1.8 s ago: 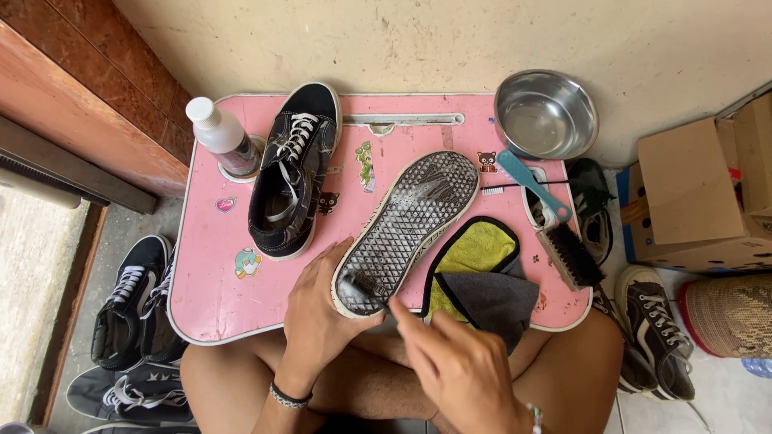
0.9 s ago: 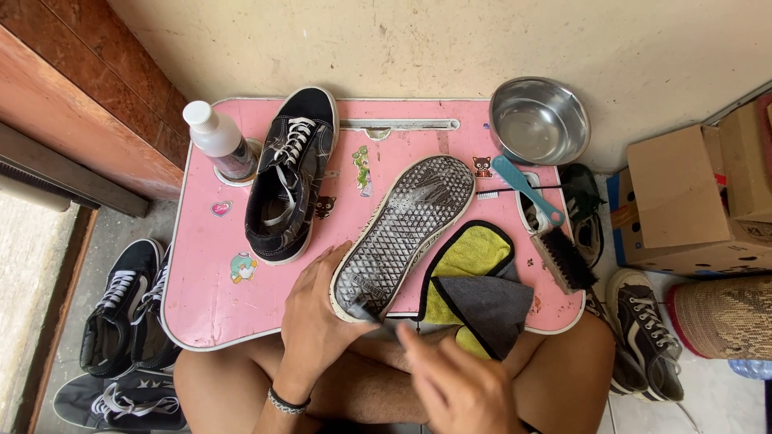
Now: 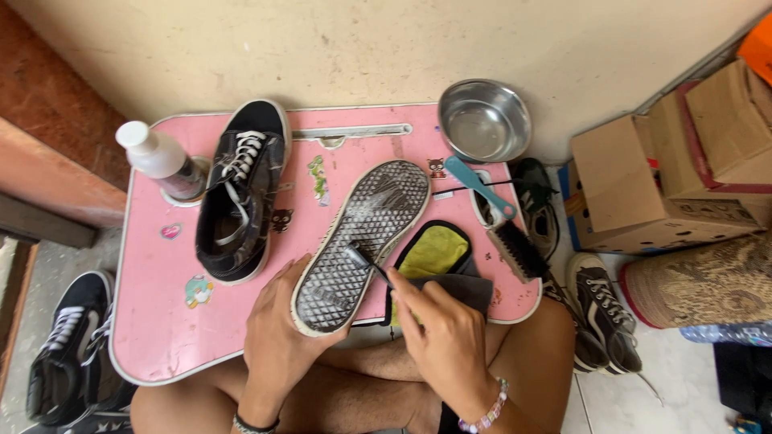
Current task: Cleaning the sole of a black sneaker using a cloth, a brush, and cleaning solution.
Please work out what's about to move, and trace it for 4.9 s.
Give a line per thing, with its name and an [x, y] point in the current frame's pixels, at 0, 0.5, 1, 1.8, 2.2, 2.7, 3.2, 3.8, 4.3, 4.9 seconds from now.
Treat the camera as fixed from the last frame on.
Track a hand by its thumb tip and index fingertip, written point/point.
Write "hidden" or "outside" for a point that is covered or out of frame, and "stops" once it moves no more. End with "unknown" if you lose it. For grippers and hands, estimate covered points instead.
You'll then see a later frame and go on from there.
slim black brush: [387, 277] [367, 314] [405, 234] [389, 244] [377, 260] [424, 202] [431, 198] [425, 202] [386, 253] [419, 252]
right hand: [400, 300]/[391, 272] [385, 332]/[367, 300] [420, 254]/[407, 229] [404, 262]/[391, 235] [395, 277]/[376, 248] [427, 209]/[421, 193] [437, 217]/[425, 198] [430, 213]/[423, 194] [401, 270]/[383, 241] [428, 266]/[418, 242]

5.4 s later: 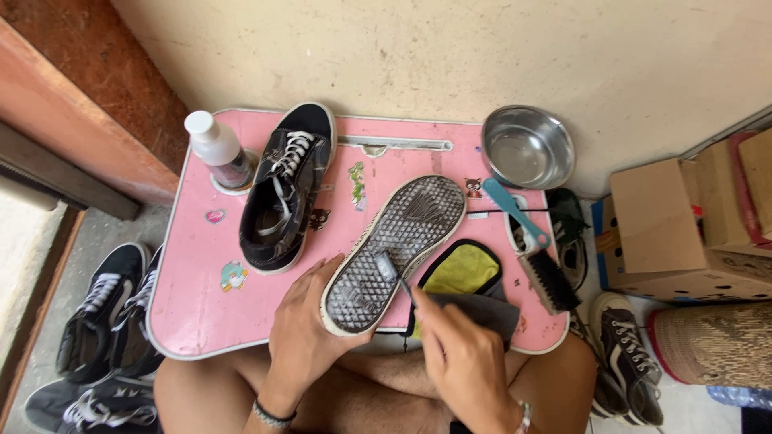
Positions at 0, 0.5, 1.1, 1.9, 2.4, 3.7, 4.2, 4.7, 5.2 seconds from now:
slim black brush: [409, 293] [404, 302] [450, 271] [472, 247] [468, 248] [429, 257] [539, 204] [544, 168] [548, 168]
left hand: [372, 325]/[340, 264] [373, 328]/[342, 262] [373, 326]/[341, 265] [371, 327]/[340, 263] [371, 327]/[341, 264] [372, 328]/[338, 264] [368, 322]/[329, 251] stops
right hand: [428, 324]/[413, 288] [425, 330]/[407, 296] [461, 295]/[458, 263] [481, 271]/[478, 239] [477, 267]/[470, 234] [448, 283]/[433, 248] [547, 228]/[547, 209] [548, 177]/[547, 163] [552, 176]/[552, 164]

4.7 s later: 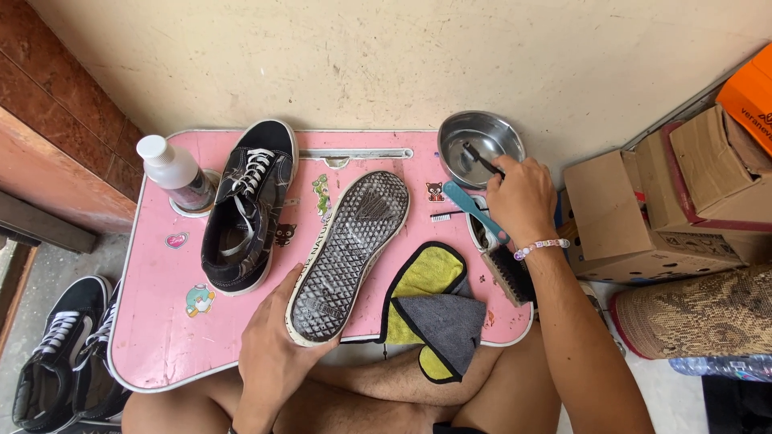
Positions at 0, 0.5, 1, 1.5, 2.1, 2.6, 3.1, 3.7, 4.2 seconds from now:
slim black brush: [495, 170] [499, 170] [501, 170] [503, 173] [500, 175] [500, 176] [503, 179] [503, 189] [499, 205]
right hand: [499, 179]/[497, 166] [503, 177]/[502, 166] [508, 179]/[505, 167] [508, 180]/[508, 174] [505, 180]/[504, 175] [506, 180]/[503, 178] [505, 181]/[504, 179] [509, 206]/[506, 186] [499, 228]/[504, 207]

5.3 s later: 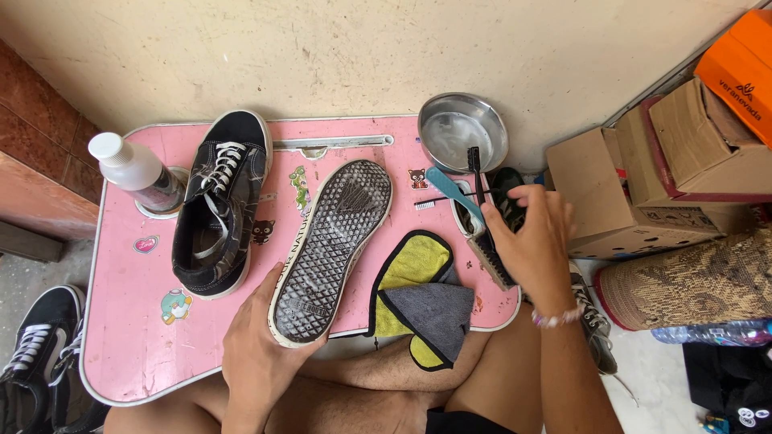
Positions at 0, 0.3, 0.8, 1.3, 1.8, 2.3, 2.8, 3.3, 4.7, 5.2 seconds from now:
black sneaker with white sole edge: [330, 251] [329, 252] [344, 255] [353, 257] [359, 260] [361, 259] [360, 259] [360, 262] [352, 263] [341, 256]
gray and yellow cloth: [421, 300] [417, 301] [381, 365] [366, 338] [344, 351] [364, 336] [364, 321] [359, 313] [420, 344] [432, 297]
left hand: [325, 333]/[276, 269] [327, 335]/[277, 270] [349, 350]/[305, 266] [348, 346]/[322, 273] [350, 337]/[331, 275] [355, 336]/[328, 274] [359, 342]/[331, 275] [362, 348]/[331, 280] [373, 341]/[311, 282] [362, 342]/[296, 273]
right hand: [487, 210]/[513, 198] [401, 330]/[417, 281] [384, 341]/[407, 311] [355, 326]/[356, 313] [353, 358]/[349, 342] [362, 322]/[362, 308] [367, 295]/[367, 283] [359, 295]/[358, 285] [469, 340]/[461, 329] [417, 321]/[454, 294]

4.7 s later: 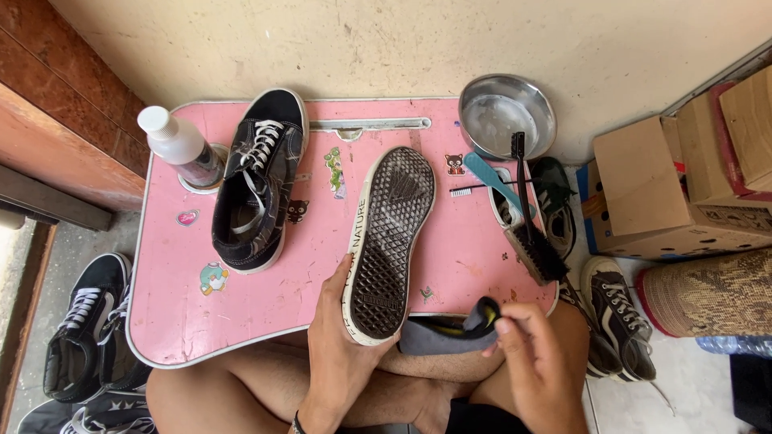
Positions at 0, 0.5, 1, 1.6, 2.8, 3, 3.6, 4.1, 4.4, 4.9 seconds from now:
gray and yellow cloth: [449, 332] [464, 285] [465, 301] [411, 305] [408, 296] [406, 289] [403, 323] [408, 256] [393, 283] [395, 227]
left hand: [403, 324]/[345, 260] [393, 324]/[331, 250] [401, 335]/[343, 248] [394, 343]/[344, 248] [386, 346]/[344, 254] [384, 345]/[344, 252] [387, 350]/[346, 254] [385, 350]/[351, 257] [381, 348]/[349, 255] [381, 342]/[350, 255]
right hand: [501, 331]/[493, 320] [447, 308]/[487, 284] [484, 317]/[491, 302] [414, 301]/[422, 287] [398, 282]/[400, 266] [394, 271]/[397, 258] [402, 325]/[391, 295] [406, 258]/[404, 229] [390, 282]/[384, 254] [392, 228]/[387, 202]

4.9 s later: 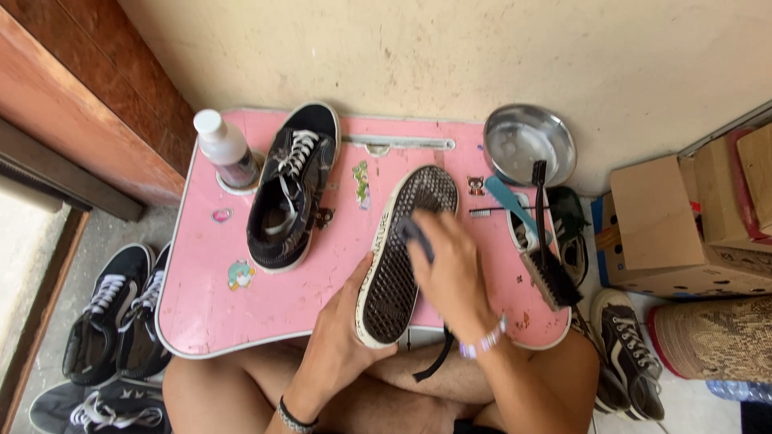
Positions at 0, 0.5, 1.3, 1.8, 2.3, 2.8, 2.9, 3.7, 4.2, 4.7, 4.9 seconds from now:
gray and yellow cloth: [416, 239] [394, 272] [409, 224] [421, 183] [411, 214] [440, 169] [433, 181] [444, 158] [441, 159] [430, 241] [448, 209]
right hand: [413, 239]/[411, 214] [394, 276]/[386, 246] [416, 224]/[407, 208] [429, 189]/[424, 168] [416, 220]/[407, 207] [439, 172]/[438, 158] [431, 185]/[430, 173] [443, 160]/[446, 159] [438, 163]/[440, 156] [427, 246]/[426, 236] [451, 207]/[451, 204]

